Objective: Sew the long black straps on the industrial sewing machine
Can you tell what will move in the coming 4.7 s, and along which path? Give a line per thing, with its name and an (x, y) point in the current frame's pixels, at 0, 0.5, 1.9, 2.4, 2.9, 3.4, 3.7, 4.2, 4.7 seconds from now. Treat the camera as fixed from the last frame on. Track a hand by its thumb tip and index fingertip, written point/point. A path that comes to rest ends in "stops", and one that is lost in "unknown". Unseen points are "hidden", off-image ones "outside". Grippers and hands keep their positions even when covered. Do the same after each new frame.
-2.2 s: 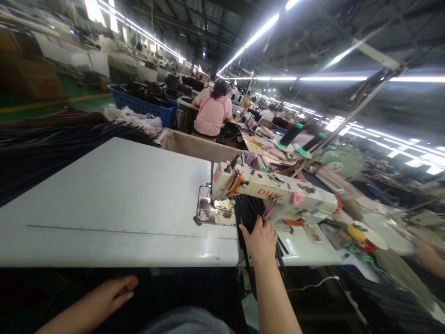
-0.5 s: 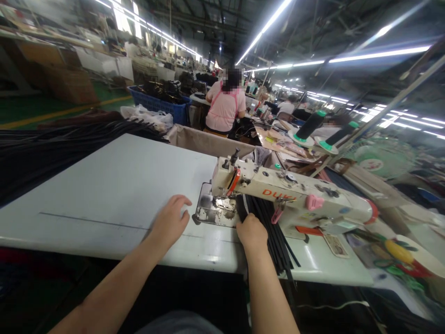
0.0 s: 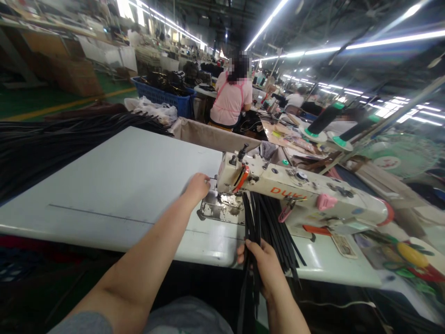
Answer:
bunch of black straps: (251, 255) (232, 265) (231, 243) (231, 243) (233, 242) (233, 239) (234, 242) (250, 228) (251, 221)
long black strap: hidden hidden hidden hidden (219, 161) (203, 164) (190, 170) (183, 174) (179, 176)
long black strap: hidden (220, 244) (217, 230) (217, 228) (218, 224) (219, 216) (218, 204) stops
left hand: (206, 182)/(209, 180) (218, 182)/(220, 175) unknown
right hand: (245, 236)/(239, 244) (220, 270)/(223, 266) (216, 248)/(220, 251) (216, 246)/(219, 251) (218, 243)/(223, 247) (217, 239)/(223, 240) (222, 239)/(225, 240) (242, 221)/(243, 218) unknown

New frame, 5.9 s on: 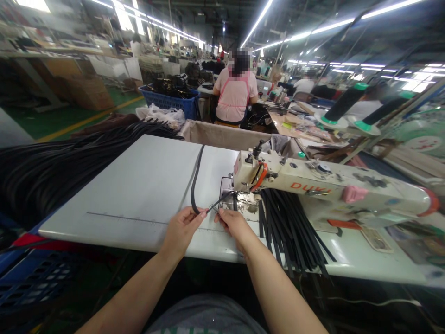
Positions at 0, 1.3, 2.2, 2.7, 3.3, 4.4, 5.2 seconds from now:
bunch of black straps: (271, 223) (271, 223) (271, 223) (271, 223) (271, 223) (274, 216) (272, 241)
long black strap: (195, 178) (198, 163) hidden hidden hidden hidden hidden
long black strap: (233, 197) (237, 212) (237, 212) (237, 212) (237, 212) (235, 197) (232, 190)
pink-handled scissors: (219, 211) (248, 223) (309, 203) stops
left hand: (206, 213)/(203, 212) (190, 191)/(185, 180) (226, 212)/(235, 207) (224, 213)/(235, 210) (226, 214)/(236, 213) (221, 208)/(235, 201) (225, 190)/(230, 186)
right hand: (217, 204)/(215, 222) (250, 231)/(249, 230) (271, 224)/(275, 218) (266, 221)/(275, 217) (269, 218)/(277, 217) (275, 223)/(279, 222) (266, 241)/(265, 245)

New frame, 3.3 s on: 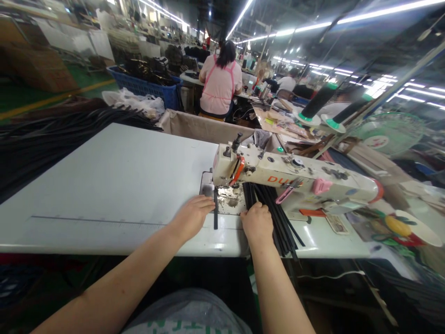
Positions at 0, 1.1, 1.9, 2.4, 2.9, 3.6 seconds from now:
bunch of black straps: (250, 204) (250, 209) (244, 235) (233, 239) (228, 223) (232, 220)
long black strap: (216, 207) (214, 191) (212, 184) hidden hidden hidden
long black strap: hidden hidden (240, 220) (215, 233) (217, 222) (217, 219)
left hand: (206, 209)/(216, 207) (201, 202)/(216, 195) (206, 184)/(211, 180) unknown
right hand: (248, 211)/(256, 208) (254, 214)/(257, 213) (243, 233)/(243, 236) (221, 252)/(225, 259) (217, 231)/(222, 238) (217, 229)/(223, 237)

